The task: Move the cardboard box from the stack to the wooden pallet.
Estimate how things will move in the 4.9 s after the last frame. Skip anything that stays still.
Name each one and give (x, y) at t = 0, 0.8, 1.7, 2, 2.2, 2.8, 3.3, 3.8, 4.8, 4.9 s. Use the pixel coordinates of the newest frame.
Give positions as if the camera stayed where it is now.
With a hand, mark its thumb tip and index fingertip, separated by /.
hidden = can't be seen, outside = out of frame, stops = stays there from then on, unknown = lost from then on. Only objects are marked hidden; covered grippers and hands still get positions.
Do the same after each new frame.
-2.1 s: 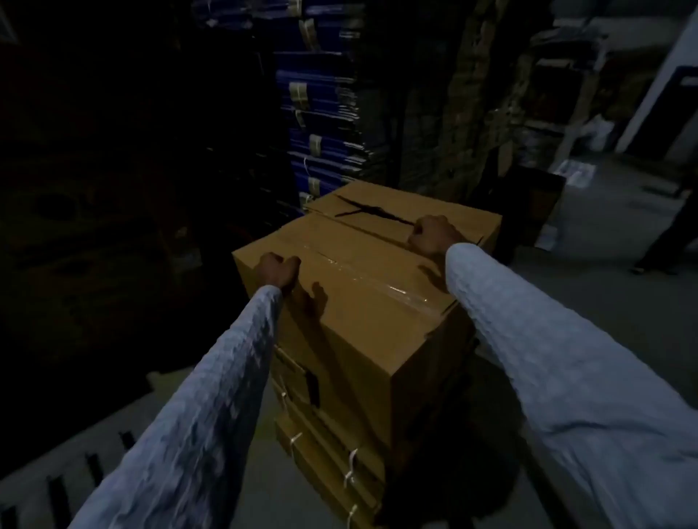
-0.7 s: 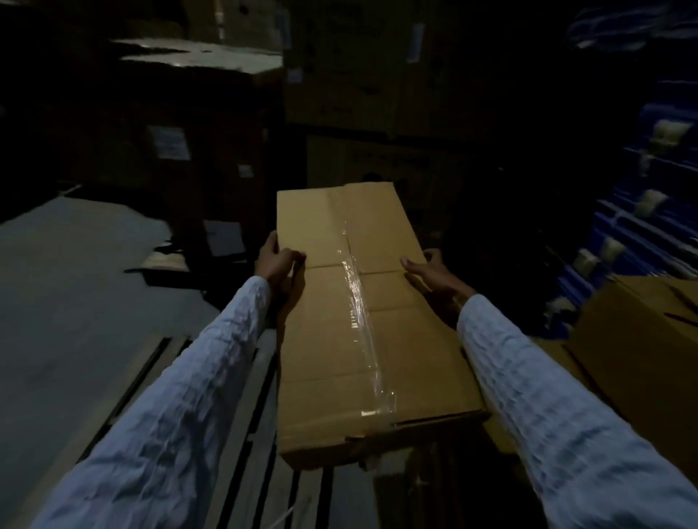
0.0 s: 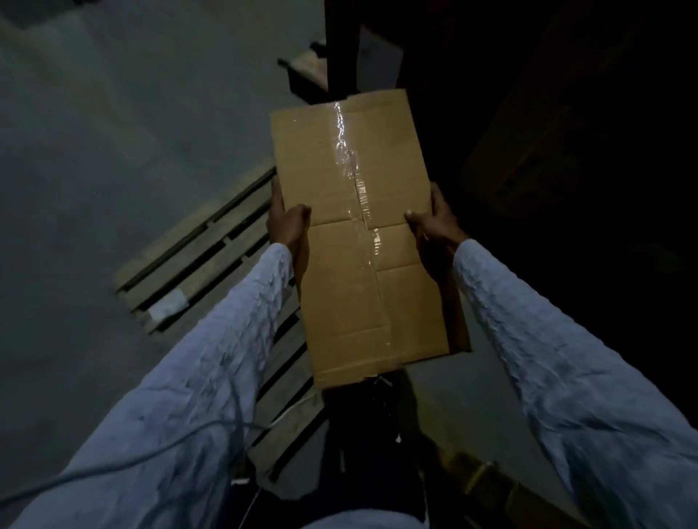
plain box with wrinkled clear tape: (365, 235) (371, 249) (395, 267) stops
cardboard box with torn top: outside outside outside outside outside outside outside outside (453, 248) (334, 210)
left hand: (305, 211)/(282, 179) (351, 258)/(335, 249) (378, 207)/(376, 199) (400, 204)/(410, 178) (489, 279)/(523, 211) unknown
right hand: (408, 217)/(423, 189) (399, 232)/(401, 216) (412, 207)/(421, 197) (454, 220)/(483, 205) (571, 335)/(652, 300) unknown

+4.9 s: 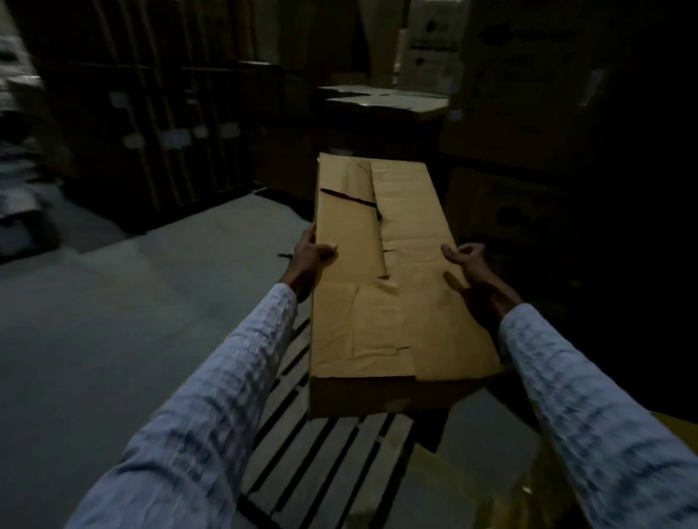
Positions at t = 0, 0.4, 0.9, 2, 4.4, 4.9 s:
cardboard box with torn top: (387, 278) (167, 283) (102, 282) (142, 238) hidden hidden
left hand: (333, 251)/(328, 229) (80, 269)/(79, 242) (26, 272)/(29, 254) (121, 214)/(133, 205) unknown
right hand: (438, 248)/(458, 246) (189, 241)/(224, 241) (124, 252)/(144, 251) (147, 225)/(169, 231) unknown

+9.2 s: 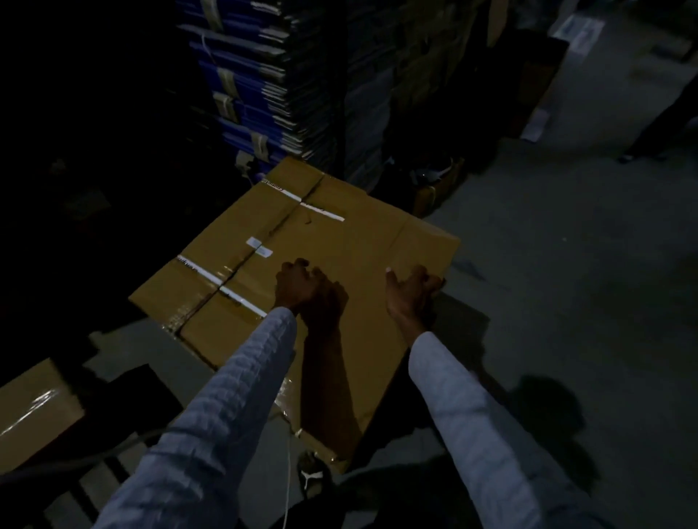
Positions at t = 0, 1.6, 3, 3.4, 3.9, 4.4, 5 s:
smooth box with clear tape: (362, 316) (38, 21) outside outside outside outside outside
left hand: (321, 269)/(309, 272) outside outside outside outside outside outside
right hand: (387, 268)/(407, 271) outside outside outside outside outside outside

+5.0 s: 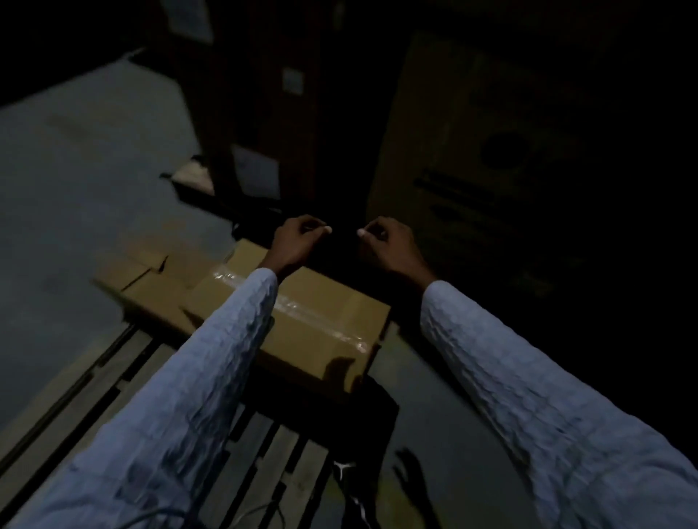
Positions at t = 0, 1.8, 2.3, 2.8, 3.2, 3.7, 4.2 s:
right hand: (360, 230)/(366, 236) outside unknown

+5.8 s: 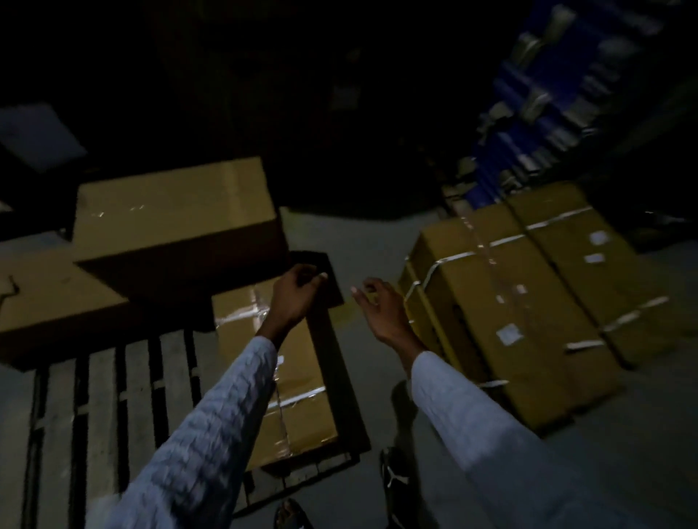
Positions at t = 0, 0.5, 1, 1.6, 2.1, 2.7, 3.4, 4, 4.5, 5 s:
white-strapped Crompton box with brown tape: (510, 311) (510, 311) (510, 311) (465, 315) (457, 311) (376, 336) (183, 435) (157, 418) (186, 410) (205, 400)
left hand: (322, 279)/(316, 274) (515, 245)/(502, 243) (562, 250)/(544, 249) (503, 270)/(459, 291) (491, 285)/(462, 292) (396, 354)/(357, 355) (48, 488)/(31, 488) (12, 440)/(8, 436) (79, 413)/(81, 413) (121, 401)/(122, 397)
right hand: (351, 288)/(362, 284) (569, 266)/(560, 272) (610, 246)/(602, 251) (543, 265)/(554, 257) (544, 275)/(550, 259) (483, 322)/(490, 281) (167, 425)/(222, 363) (111, 403)/(163, 369) (145, 382)/(189, 362) (178, 379)/(215, 365)

